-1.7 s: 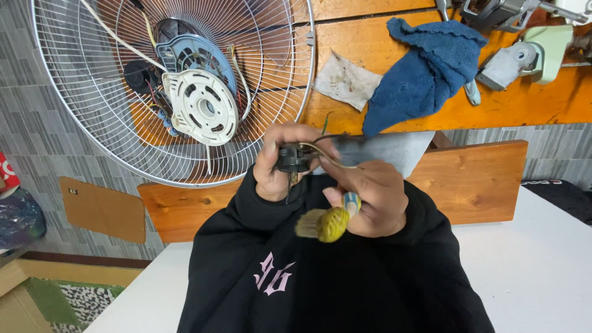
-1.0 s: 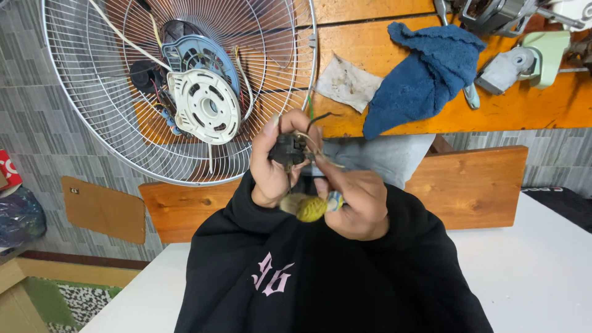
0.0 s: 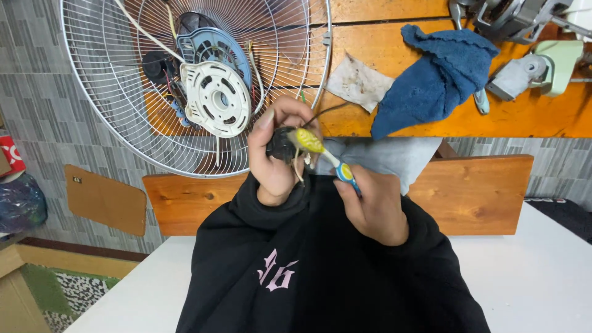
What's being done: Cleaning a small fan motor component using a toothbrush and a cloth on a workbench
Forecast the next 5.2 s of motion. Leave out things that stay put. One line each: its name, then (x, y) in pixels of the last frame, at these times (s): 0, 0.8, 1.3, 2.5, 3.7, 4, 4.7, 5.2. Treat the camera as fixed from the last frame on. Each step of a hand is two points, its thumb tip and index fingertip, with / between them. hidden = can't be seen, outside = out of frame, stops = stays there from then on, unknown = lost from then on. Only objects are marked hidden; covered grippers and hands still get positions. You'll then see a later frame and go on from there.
small black motor component with wires: (282, 144) (315, 131) (319, 136) (330, 145) (317, 140) (310, 139) (305, 139) (317, 146)
yellow and blue toothbrush: (344, 172) (382, 171) (381, 171) (405, 177) (408, 164) (398, 166) (395, 165) (401, 167)
left hand: (265, 116)/(308, 123) (298, 90)/(339, 119) (297, 91)/(340, 124) (341, 100)/(351, 141) (327, 113)/(343, 128) (321, 113)/(342, 126) (312, 110)/(335, 118) (330, 121)/(341, 145)
right hand: (337, 183)/(337, 179) (376, 177)/(375, 167) (381, 176)/(382, 165) (413, 175)/(438, 185) (411, 174)/(449, 180) (408, 170)/(446, 177) (390, 176)/(421, 175) (394, 181)/(435, 182)

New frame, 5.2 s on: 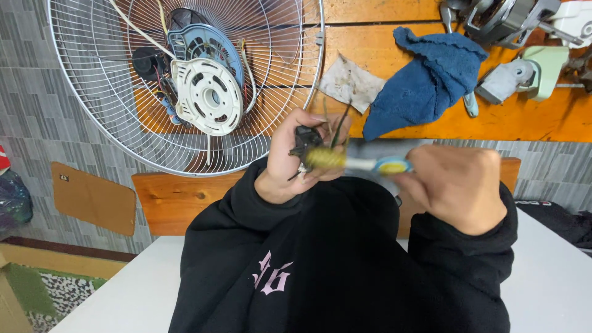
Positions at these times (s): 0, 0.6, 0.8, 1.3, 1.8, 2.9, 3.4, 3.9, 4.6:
small black motor component with wires: (307, 143) (300, 140) (298, 140) (301, 141) (300, 143) (274, 150) (271, 160) (257, 135) (268, 133)
yellow and blue toothbrush: (391, 166) (391, 172) (391, 170) (386, 169) (388, 163) (347, 160) (335, 171) (330, 160) (327, 149)
left hand: (321, 118)/(331, 143) (313, 140)/(309, 124) (297, 110)/(316, 133) (317, 144)/(310, 128) (296, 114)/(323, 124) (253, 131)/(275, 131) (245, 145)/(275, 143) (241, 117)/(267, 115) (247, 114)/(271, 118)
right hand: (383, 181)/(424, 182) (390, 177)/(431, 181) (390, 174)/(429, 179) (386, 176)/(422, 178) (382, 177)/(418, 177) (342, 172)/(362, 175) (330, 178)/(343, 181) (327, 168)/(334, 164) (317, 154)/(340, 161)

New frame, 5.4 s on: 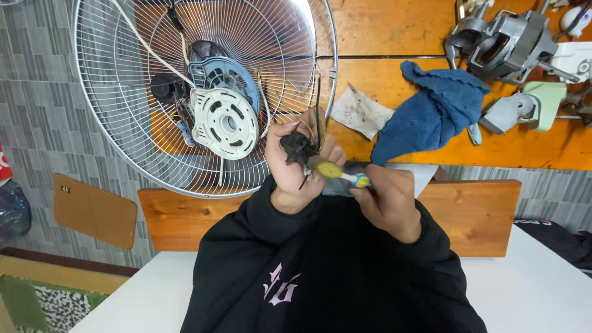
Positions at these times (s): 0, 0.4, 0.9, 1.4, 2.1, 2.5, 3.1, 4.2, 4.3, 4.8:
small black motor component with wires: (298, 148) (297, 152) (300, 153) (300, 148) (281, 156) (284, 152) (293, 150) (302, 136) (300, 135) (316, 151)
yellow and blue toothbrush: (362, 181) (355, 174) (350, 181) (354, 179) (342, 176) (347, 174) (349, 168) (402, 41) (382, 53) (382, 53)
left hand: (293, 123)/(308, 137) (285, 125)/(307, 139) (284, 131)/(306, 140) (287, 128)/(308, 138) (264, 137)/(288, 136) (265, 136)/(291, 127) (278, 130)/(306, 133) (296, 108)/(320, 125) (293, 106)/(319, 123) (311, 117)/(336, 133)
right hand: (354, 186)/(359, 182) (354, 181)/(361, 188) (347, 187)/(361, 197) (351, 186)/(366, 197) (337, 183)/(350, 186) (343, 179)/(353, 185) (345, 172)/(352, 184) (402, 69)/(421, 46) (396, 88)/(411, 69) (332, 157)/(337, 149)

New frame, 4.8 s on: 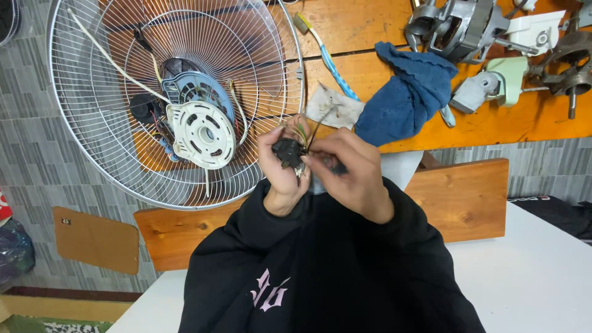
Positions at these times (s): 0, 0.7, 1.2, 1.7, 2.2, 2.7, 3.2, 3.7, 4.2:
small black motor component with wires: (289, 153) (300, 146) (313, 159) (308, 163) (318, 175) (320, 172) (330, 194) (319, 188) (309, 182)
left hand: (280, 121)/(307, 134) (280, 121)/(310, 127) (312, 158)/(325, 140) (307, 157)/(320, 147) (337, 185)/(332, 182) (338, 170)/(339, 177) (352, 209)/(340, 192) (321, 181)/(343, 190) (314, 176)/(328, 174)
right hand: (305, 157)/(308, 148) (323, 151)/(331, 146) (330, 159)/(331, 156) (324, 171)/(329, 172) (339, 177)/(336, 177) (339, 173)/(342, 174) (352, 198)/(339, 191) (334, 184)/(336, 183) (322, 176)/(326, 172)

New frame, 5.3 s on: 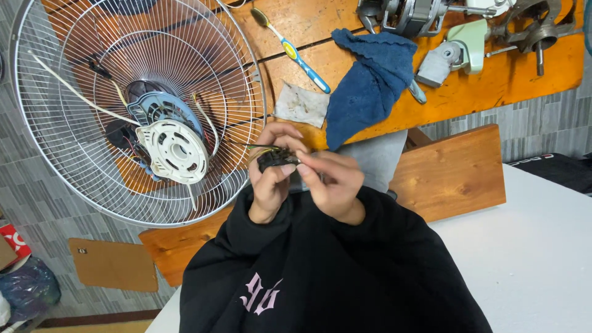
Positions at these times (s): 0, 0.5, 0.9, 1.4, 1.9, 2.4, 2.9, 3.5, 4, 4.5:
small black motor component with wires: (275, 160) (276, 166) (277, 155) (285, 157) (295, 180) (318, 190) (316, 180) (303, 170) (267, 143) (249, 136)
blue cloth: (371, 86) (371, 86) (372, 84) (356, 108) (329, 139) (341, 150) (331, 140) (312, 139) (332, 100) (314, 110)
left hand: (292, 168)/(300, 134) (296, 164)/(286, 135) (281, 168)/(290, 136) (295, 173)/(306, 133) (301, 191)/(318, 136) (312, 199)/(332, 157) (310, 155)/(309, 130) (290, 147)/(305, 135) (249, 123)/(284, 124) (231, 121)/(263, 138)
right hand: (298, 161)/(298, 155) (297, 178)/(293, 165) (354, 124)/(377, 103) (380, 128)/(381, 122) (323, 182)/(313, 158) (328, 198)/(333, 183) (325, 197)/(328, 169) (318, 188)/(316, 155) (361, 114)/(352, 105) (304, 88)/(327, 64)

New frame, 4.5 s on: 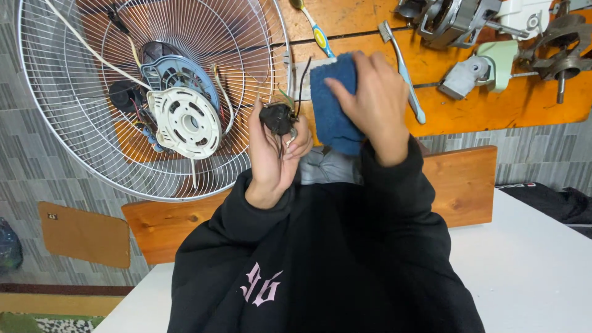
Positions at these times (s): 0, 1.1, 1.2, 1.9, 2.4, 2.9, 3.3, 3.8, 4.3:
small black motor component with wires: (278, 119) (286, 135) (281, 130) (311, 132) (309, 124) (312, 127) (321, 125) (320, 129) (321, 131)
blue cloth: (338, 104) (337, 103) (344, 108) (353, 89) (337, 91) (320, 92) (323, 98) (320, 101) (329, 97)
left hand: (262, 100)/(292, 123) (259, 115)/(293, 114) (254, 113)/(287, 111) (291, 113)/(337, 102) (285, 106)/(332, 93) (289, 106)/(330, 71) (299, 106)/(345, 76) (300, 104)/(344, 82) (308, 114)/(343, 93)
right hand: (329, 81)/(356, 60) (365, 120)/(351, 100) (370, 105)/(355, 95) (417, 93)/(409, 87) (346, 135)/(350, 137) (336, 130)/(340, 119) (345, 117)/(335, 116) (345, 116)/(331, 120) (343, 118)/(335, 126)

